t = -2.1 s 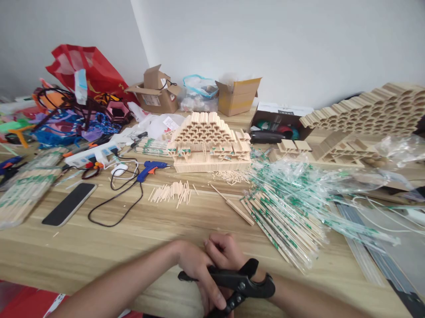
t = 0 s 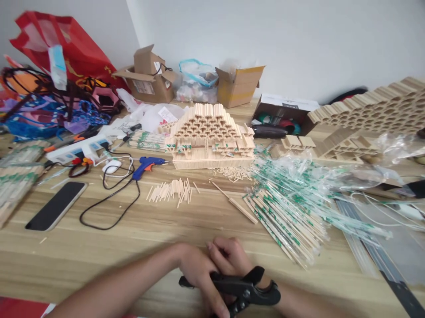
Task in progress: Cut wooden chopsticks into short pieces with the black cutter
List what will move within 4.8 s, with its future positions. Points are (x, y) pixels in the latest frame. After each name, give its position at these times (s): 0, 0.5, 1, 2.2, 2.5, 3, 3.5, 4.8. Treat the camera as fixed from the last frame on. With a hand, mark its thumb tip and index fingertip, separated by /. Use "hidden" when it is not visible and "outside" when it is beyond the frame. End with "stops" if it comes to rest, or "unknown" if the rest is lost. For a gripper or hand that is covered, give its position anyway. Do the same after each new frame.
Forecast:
black cutter: (242, 290) (240, 286) (236, 279) (192, 185) (194, 183) (204, 192) stops
clear and green chopstick wrapper: hidden hidden hidden (281, 194) (246, 205) (247, 200) (247, 200) (244, 203)
left hand: outside (218, 316)/outside (210, 315)/outside (206, 200)/(205, 202) (204, 195)/(202, 198) (213, 202)/(206, 207) stops
right hand: (204, 245)/(220, 262) (203, 244)/(218, 260) (210, 235)/(215, 253) (291, 183)/(281, 176) (250, 202)/(245, 200) (251, 193)/(248, 194) (250, 195)/(247, 195) (247, 197)/(243, 196)

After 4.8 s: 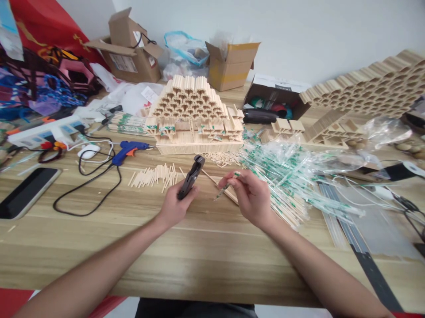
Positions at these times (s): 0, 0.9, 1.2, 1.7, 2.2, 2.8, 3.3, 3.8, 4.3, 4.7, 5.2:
black cutter: (191, 177) (192, 180) (194, 180) (193, 175) (192, 177) (185, 171) (188, 173) (189, 175) (192, 175) (171, 167) (162, 160)
clear and green chopstick wrapper: (227, 185) (228, 213) (229, 215) (230, 220) (228, 218) (252, 212) (246, 215) (245, 214) (219, 209) (211, 207) (226, 213)
wooden chopstick: hidden hidden hidden hidden hidden hidden hidden hidden (217, 195) (202, 194) (199, 191)
wooden chopstick: hidden hidden hidden hidden hidden hidden hidden hidden (216, 195) (200, 196) (197, 192)
left hand: (197, 188)/(193, 193) (203, 198)/(202, 198) (204, 199)/(202, 200) (204, 202)/(202, 202) (205, 200)/(203, 203) (199, 192)/(195, 194) (200, 192)/(196, 195) (202, 193)/(198, 196) (201, 191)/(199, 198) (190, 182)/(193, 183) (184, 172)/(179, 180)
right hand: (230, 180)/(226, 178) (205, 199)/(210, 213) (204, 201)/(209, 212) (207, 202)/(209, 214) (206, 200)/(208, 213) (219, 210)/(256, 219) (214, 214)/(249, 222) (214, 214)/(248, 222) (204, 215)/(223, 217) (197, 214)/(209, 215) (222, 219)/(221, 224)

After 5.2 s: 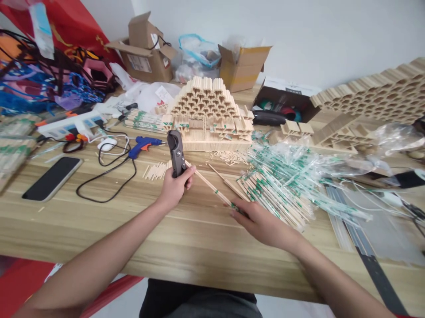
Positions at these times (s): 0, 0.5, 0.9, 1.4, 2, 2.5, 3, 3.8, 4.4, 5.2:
black cutter: (177, 154) (180, 156) (183, 158) (183, 157) (206, 172) (213, 178) (219, 180) (217, 179) (217, 179) (204, 171)
clear and green chopstick wrapper: (234, 207) (295, 171) hidden hidden hidden hidden hidden hidden hidden hidden
wooden chopstick: (210, 185) (208, 187) (210, 192) (243, 222) (233, 207) (236, 193) (237, 193) (237, 199) (238, 200) (224, 187)
wooden chopstick: (209, 185) (207, 189) (211, 193) (214, 197) (213, 212) stops
left hand: (196, 166)/(191, 174) (198, 168)/(192, 177) (201, 171)/(196, 178) (199, 167)/(193, 180) (205, 182)/(199, 187) (202, 185)/(207, 175) (210, 186)/(215, 176) (207, 184)/(213, 172) (207, 184)/(212, 173) (205, 178)/(203, 176)
right hand: (231, 212)/(229, 217) (297, 165)/(295, 170) (241, 189)/(228, 180) (238, 219)/(230, 211) (222, 184)/(219, 185) (231, 181)/(226, 182) (232, 181)/(231, 188) (230, 186)/(226, 188) (232, 185)/(224, 192) (246, 175)/(244, 177)

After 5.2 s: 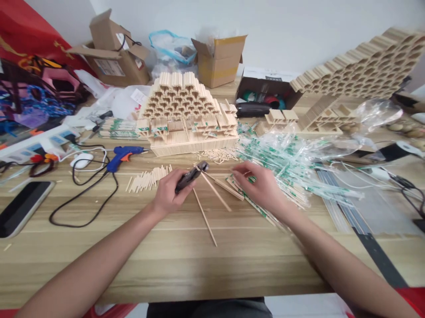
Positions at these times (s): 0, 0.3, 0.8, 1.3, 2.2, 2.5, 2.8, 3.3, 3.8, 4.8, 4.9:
black cutter: (191, 176) (184, 171) (184, 170) (97, 90) (128, 111) (127, 116) (151, 138) (204, 174) (197, 169) (181, 107) (183, 110)
wooden chopstick: (214, 189) (205, 187) (202, 186) (130, 107) (154, 144) (150, 150) (169, 171) (224, 206) (231, 229) stops
bundle of wrapped chopsticks: (267, 203) (258, 196) (266, 191) (194, 251) (133, 254) (128, 266) (124, 262) (124, 262) (124, 262) (126, 248) (127, 248)
left hand: (193, 183)/(191, 181) (188, 178)/(186, 181) (189, 178)/(187, 181) (124, 109)/(141, 130) (145, 129)/(158, 147) (143, 135)/(156, 150) (162, 154)/(170, 165) (208, 186)/(203, 195) (203, 179)/(204, 189) (189, 125)/(193, 138) (188, 129)/(193, 141)
right hand: (235, 173)/(233, 175) (255, 198)/(259, 186) (262, 195)/(261, 190) (177, 230)/(185, 220) (118, 279)/(117, 233) (95, 305)/(104, 244) (159, 231)/(145, 226) (232, 181)/(225, 180) (215, 206)/(214, 204) (89, 275)/(91, 236) (90, 275)/(84, 243)

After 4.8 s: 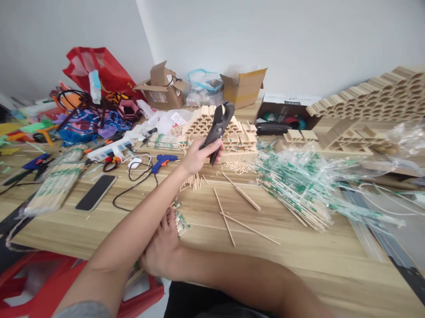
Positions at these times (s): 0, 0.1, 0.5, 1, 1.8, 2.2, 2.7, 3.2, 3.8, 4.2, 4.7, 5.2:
black cutter: (218, 129) (219, 131) (195, 126) (198, 130) (210, 167) (220, 178) (220, 176) (219, 177) (227, 182) stops
wooden chopstick: (250, 229) (250, 229) (250, 229) (250, 229) (250, 229) (236, 218) (234, 206) (241, 196) (246, 183) stops
bundle of wrapped chopsticks: (159, 234) (160, 234) (145, 245) (152, 238) (150, 248) (154, 242) stops
left hand: (223, 141)/(223, 150) (222, 143)/(223, 152) (199, 141)/(203, 151) (201, 144)/(206, 153) (213, 175)/(212, 177) (219, 185)/(218, 180) (218, 183)/(217, 180) (220, 182)/(216, 184) (222, 188)/(223, 181) (223, 189)/(222, 185) (226, 188)/(219, 189) (225, 186)/(217, 192)
right hand: (136, 247)/(139, 218) (137, 247)/(134, 222) (140, 243)/(149, 212) (139, 252)/(152, 220) (166, 254)/(175, 237) (235, 221)/(239, 224) (228, 199)/(230, 206) (235, 190)/(232, 197) (243, 180)/(240, 186) (243, 182)/(241, 189) (243, 181)/(239, 187) (241, 181)/(238, 186)

